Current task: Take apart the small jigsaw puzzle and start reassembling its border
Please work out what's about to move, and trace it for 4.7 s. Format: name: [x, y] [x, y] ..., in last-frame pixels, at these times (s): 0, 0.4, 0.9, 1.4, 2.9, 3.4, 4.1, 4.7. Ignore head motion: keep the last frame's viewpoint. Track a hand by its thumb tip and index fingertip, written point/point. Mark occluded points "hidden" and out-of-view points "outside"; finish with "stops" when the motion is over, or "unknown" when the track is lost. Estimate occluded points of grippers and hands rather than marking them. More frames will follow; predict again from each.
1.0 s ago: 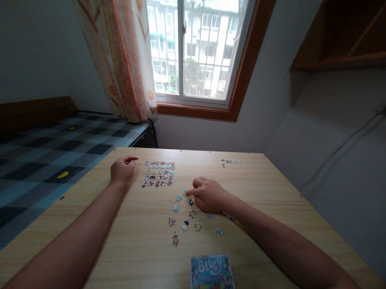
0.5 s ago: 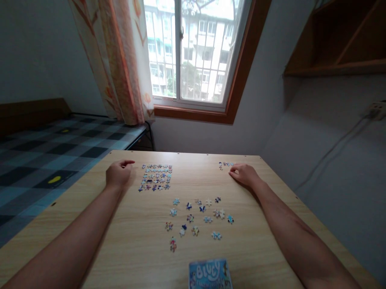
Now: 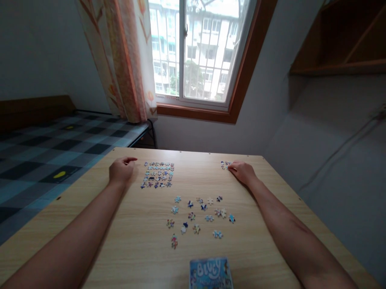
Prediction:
light blue puzzle piece: [177, 199] [177, 199] [226, 175] [231, 168] stops
pastel multicolored puzzle piece: [200, 200] [200, 200] [200, 200] [200, 200] [235, 168] stops
dark purple and tan puzzle piece: [220, 198] [220, 198] [220, 198] [220, 198] [220, 198] [219, 198] [242, 174] [240, 167]
right hand: [230, 168]/[229, 169] [189, 197]/[186, 193] [226, 176]/[226, 177] [234, 169]/[231, 170] [239, 169]/[236, 167] [219, 198]/[220, 196] [243, 175]/[241, 175] [240, 167]/[237, 167]

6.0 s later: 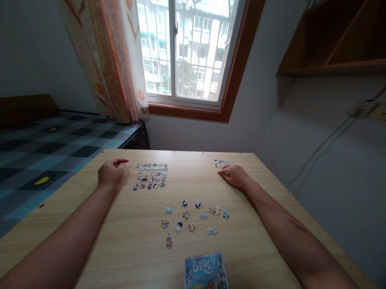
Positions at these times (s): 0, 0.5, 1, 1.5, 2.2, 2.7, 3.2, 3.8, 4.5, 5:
navy and light blue puzzle piece: [198, 206] [198, 206] [198, 205] [229, 174] [222, 172] stops
navy and white puzzle piece: [185, 204] [185, 204] [185, 204] [185, 204] [185, 204] [205, 192] [230, 172] stops
pinkish puzzle piece: [212, 210] [212, 210] [212, 210] [212, 210] [212, 210] [212, 210] [212, 210] [212, 210] [215, 194] [232, 171]
right hand: [220, 173]/[218, 174] [218, 168]/[215, 169] [199, 209]/[198, 208] [232, 175]/[228, 175] [222, 173]/[217, 171] [207, 194]/[208, 197] [232, 172]/[230, 172] [228, 173]/[224, 173] [216, 193]/[214, 194] [234, 172]/[231, 172]

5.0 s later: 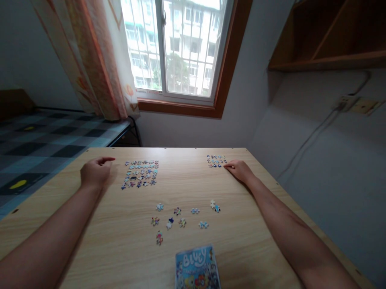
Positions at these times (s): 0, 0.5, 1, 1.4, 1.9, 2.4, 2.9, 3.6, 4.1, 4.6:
cream and white puzzle piece: [213, 204] [213, 204] [212, 202] [234, 168] [229, 167] stops
bright blue puzzle piece: [217, 209] [217, 209] [217, 209] [217, 209] [217, 209] [217, 209] [220, 208] [212, 171] stops
right hand: [226, 167]/[224, 168] [214, 195]/[215, 193] [214, 205]/[216, 200] [234, 167]/[235, 168] [233, 168]/[229, 168] [230, 167]/[227, 166] [222, 209]/[225, 207] [214, 171]/[212, 173] [214, 169]/[210, 167] [162, 223]/[158, 209]

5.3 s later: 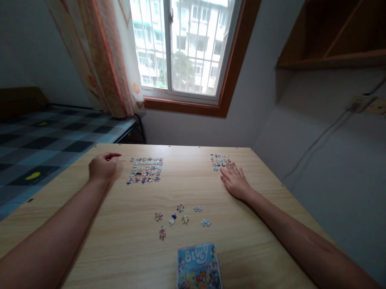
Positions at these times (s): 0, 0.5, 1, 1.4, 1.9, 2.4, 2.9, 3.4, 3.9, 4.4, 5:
blue and lilac puzzle piece: [198, 209] [198, 209] [198, 209] [220, 181] [225, 171] stops
wide light blue puzzle piece: [206, 223] [206, 223] [206, 223] [206, 223] [206, 223] [206, 223] [205, 222] [233, 174] [230, 171] stops
yellow-green puzzle piece: [185, 220] [185, 220] [185, 220] [185, 220] [185, 220] [185, 220] [185, 220] [185, 220] [185, 220] [185, 220] [238, 178]
right hand: [223, 177]/[221, 169] [220, 180]/[220, 169] [207, 204]/[200, 201] [223, 187]/[218, 184] [226, 177]/[225, 169] [227, 177]/[225, 169] [212, 226]/[207, 226] [235, 176]/[233, 177] [233, 172]/[231, 171] [198, 234]/[188, 224] [240, 179]/[239, 181]

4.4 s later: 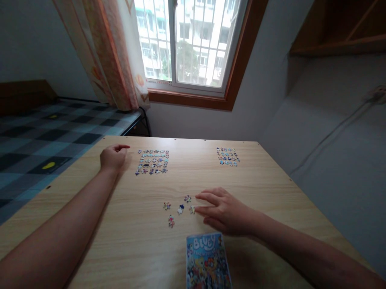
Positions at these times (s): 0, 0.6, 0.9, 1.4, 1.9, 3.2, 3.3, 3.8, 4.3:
yellow-green puzzle piece: [193, 210] [244, 171] [240, 165] stops
purple multicolored puzzle piece: [188, 198] [188, 198] [188, 198] [188, 198] [187, 198] [222, 167] stops
white puzzle piece with navy tip: [180, 209] [180, 209] [180, 209] [180, 209] [180, 209] [180, 209] [181, 208] [228, 177] [228, 167]
right hand: [204, 222]/[195, 213] [246, 171]/[245, 174] [244, 167]/[240, 166] [245, 167]/[240, 163] [191, 204]/[185, 201] [194, 219]/[183, 207] [190, 223]/[181, 211] [231, 178]/[229, 182] [231, 169]/[227, 170]

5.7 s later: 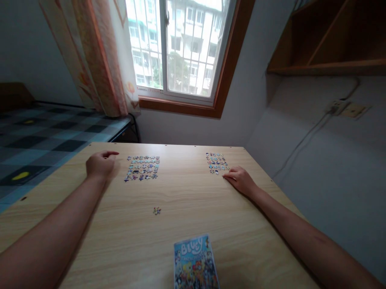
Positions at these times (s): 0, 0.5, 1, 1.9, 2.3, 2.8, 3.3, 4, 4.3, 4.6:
orange multicolored puzzle piece: [157, 211] [157, 211] [157, 211] [229, 181] [226, 174] stops
left hand: [113, 157]/[116, 154] [114, 157]/[116, 154] [113, 158]/[116, 155] [111, 157]/[114, 153] [110, 157]/[113, 153] [108, 158]/[111, 154] [108, 161]/[113, 159] [149, 161]/[151, 161] [152, 163]/[152, 162] [153, 163]/[153, 162]
right hand: [224, 177]/[223, 178] [223, 174]/[221, 175] [183, 208]/[178, 205] [232, 184]/[228, 183] [228, 177]/[225, 175] [229, 177]/[225, 173] [230, 179]/[226, 174] stops

